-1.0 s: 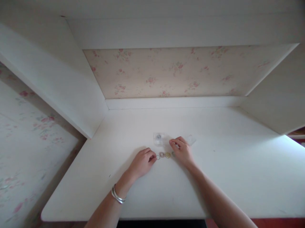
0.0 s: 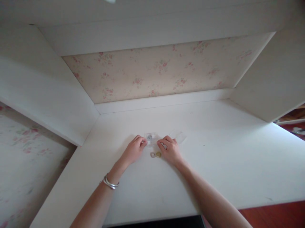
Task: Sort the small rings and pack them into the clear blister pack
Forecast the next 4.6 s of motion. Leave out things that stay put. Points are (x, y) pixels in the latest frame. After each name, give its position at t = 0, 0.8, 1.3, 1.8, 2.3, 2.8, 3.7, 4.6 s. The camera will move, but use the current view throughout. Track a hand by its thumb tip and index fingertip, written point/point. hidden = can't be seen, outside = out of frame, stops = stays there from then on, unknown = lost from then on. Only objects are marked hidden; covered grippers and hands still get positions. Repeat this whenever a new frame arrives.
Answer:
left hand: (146, 142)/(147, 144) (149, 152)/(151, 154) (152, 157)/(154, 157) (151, 156)/(154, 156) (147, 146)/(149, 145) (144, 145)/(146, 143) (145, 148)/(148, 147) (150, 157)/(152, 158)
right hand: (159, 142)/(157, 144) (160, 142)/(157, 143) (159, 142)/(158, 143) (159, 142)/(158, 144) (153, 154)/(151, 155) (153, 157)/(151, 159) (153, 152)/(151, 153) (157, 141)/(155, 141)

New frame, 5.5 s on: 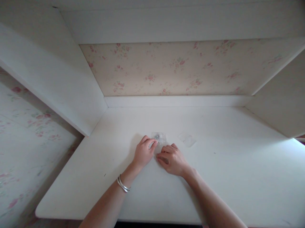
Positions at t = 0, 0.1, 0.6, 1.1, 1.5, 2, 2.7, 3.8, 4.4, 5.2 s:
small pink ring: hidden hidden hidden (157, 156) (158, 155) (158, 155) (156, 145) stops
left hand: (156, 142)/(157, 142) (157, 142)/(158, 142) (153, 145)/(155, 144) (155, 150)/(157, 151) (158, 157)/(158, 159) (158, 156)/(159, 158) (156, 146)/(157, 147) (151, 146)/(153, 146) (153, 147)/(156, 145) (155, 151)/(158, 152)
right hand: (159, 158)/(158, 159) (159, 159)/(158, 160) (160, 158)/(157, 159) (161, 149)/(159, 150) (160, 143)/(158, 143) (164, 143)/(162, 143) (160, 156)/(159, 159) (162, 144)/(160, 146) (169, 147)/(167, 148) (167, 158)/(165, 159)

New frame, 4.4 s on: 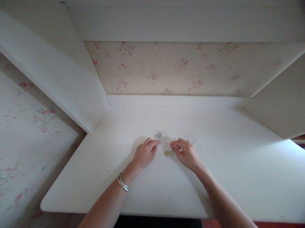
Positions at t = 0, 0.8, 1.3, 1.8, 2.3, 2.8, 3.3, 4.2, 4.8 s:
small yellow ring: (167, 153) (167, 154) (168, 154) (169, 154) (169, 155) (167, 147) (167, 139) stops
left hand: (157, 145)/(159, 143) (158, 149)/(161, 150) (165, 155)/(166, 156) (167, 159)/(168, 160) (166, 158)/(170, 158) (165, 150)/(167, 149) (166, 138)/(166, 139) (169, 160)/(170, 160) (167, 160)/(169, 161)
right hand: (172, 145)/(170, 146) (170, 156)/(167, 157) (174, 147)/(171, 148) (168, 139)/(166, 140) (179, 142)/(175, 142) (173, 155)/(171, 158) (172, 156)/(172, 160) (173, 141)/(170, 141) (174, 139)/(172, 139)

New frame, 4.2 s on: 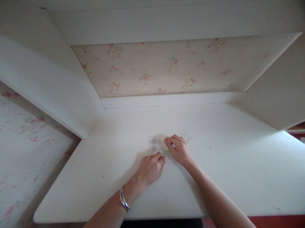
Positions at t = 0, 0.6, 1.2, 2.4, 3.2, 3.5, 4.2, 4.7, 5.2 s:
small green ring: (169, 153) (169, 153) (169, 153) (169, 153) (169, 153) (169, 153) (170, 152) (169, 152) (162, 145)
left hand: (163, 161)/(165, 160) (162, 161)/(164, 162) (159, 149)/(160, 149) (152, 147)/(154, 147) (151, 149)/(154, 149) (157, 152)/(159, 152) (169, 156)/(169, 157) (168, 156)/(169, 157) (162, 147)/(162, 147)
right hand: (167, 141)/(164, 141) (168, 139)/(166, 139) (168, 152)/(166, 154) (167, 158)/(166, 161) (166, 138)/(164, 140) (175, 143)/(173, 145) (176, 147)/(172, 148) (175, 148)/(171, 150) (172, 154)/(169, 156)

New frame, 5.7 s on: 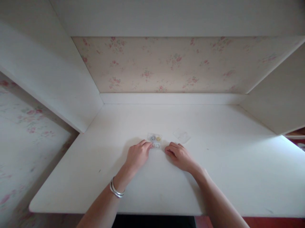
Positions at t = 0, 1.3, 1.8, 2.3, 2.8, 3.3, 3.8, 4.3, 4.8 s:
clear plastic lid: (183, 137) (183, 137) (183, 137) (183, 137) (185, 138) (182, 135) (154, 136) (156, 134) (157, 137)
left hand: (151, 147)/(153, 146) (167, 154)/(167, 156) (166, 155)/(166, 156) (159, 146)/(160, 146) (149, 140)/(149, 139) (147, 141)/(148, 139) (147, 138)/(149, 136) (149, 140)/(150, 133) (157, 151)/(152, 132)
right hand: (168, 151)/(166, 154) (173, 142)/(169, 143) (173, 141)/(170, 143) (174, 141)/(171, 142) (181, 137)/(179, 134) (180, 138)/(182, 131) (160, 145)/(158, 139) (165, 134)/(159, 133) (167, 134)/(165, 131)

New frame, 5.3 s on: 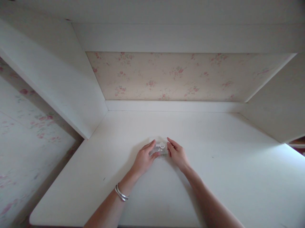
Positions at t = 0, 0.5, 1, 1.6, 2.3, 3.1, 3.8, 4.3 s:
left hand: (160, 153)/(157, 140) (161, 158)/(158, 145) (162, 160)/(159, 146) (158, 152)/(157, 145) (158, 153)/(158, 143) (159, 153)/(159, 144) (163, 161)/(160, 144) (161, 162)/(159, 143)
right hand: (168, 143)/(167, 138) (169, 145)/(166, 141) (169, 146)/(167, 142) (169, 146)/(166, 143) (169, 147)/(167, 144) (168, 149)/(165, 144) (168, 151)/(166, 144) (168, 148)/(166, 143)

